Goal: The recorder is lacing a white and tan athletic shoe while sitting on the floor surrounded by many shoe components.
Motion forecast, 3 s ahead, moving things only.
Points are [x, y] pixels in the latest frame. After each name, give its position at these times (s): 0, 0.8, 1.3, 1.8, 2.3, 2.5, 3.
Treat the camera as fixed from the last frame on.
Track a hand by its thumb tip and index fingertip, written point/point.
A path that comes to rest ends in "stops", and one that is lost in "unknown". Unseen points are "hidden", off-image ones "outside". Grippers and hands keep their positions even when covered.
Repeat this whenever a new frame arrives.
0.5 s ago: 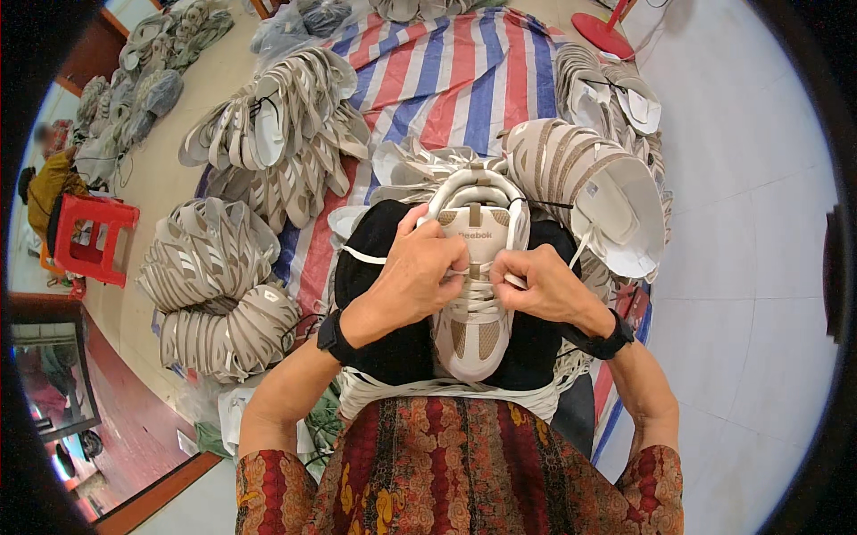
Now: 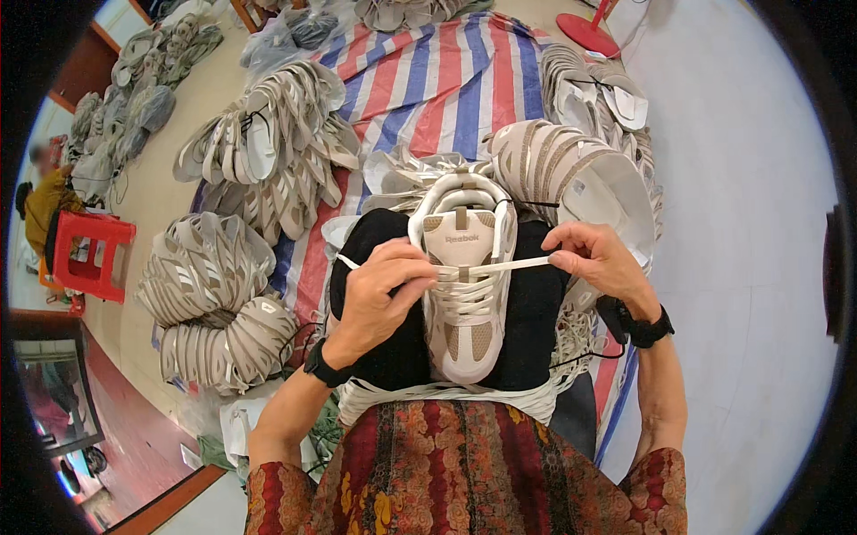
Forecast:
white shoelace: [467, 274] [459, 272] [461, 268] [464, 272] [470, 277] [465, 273] [448, 279]
left hand: [433, 286]/[439, 271] [194, 360]/[195, 356] [187, 324]/[189, 315] [405, 222]/[416, 217] [491, 242]/[490, 250] [451, 225]/[460, 224] [431, 267]/[435, 273]
right hand: [555, 255]/[551, 253] [716, 287]/[715, 285] [682, 299]/[681, 288] [507, 264]/[507, 265] [508, 254]/[512, 260] [508, 255]/[513, 249] [457, 269]/[457, 258]

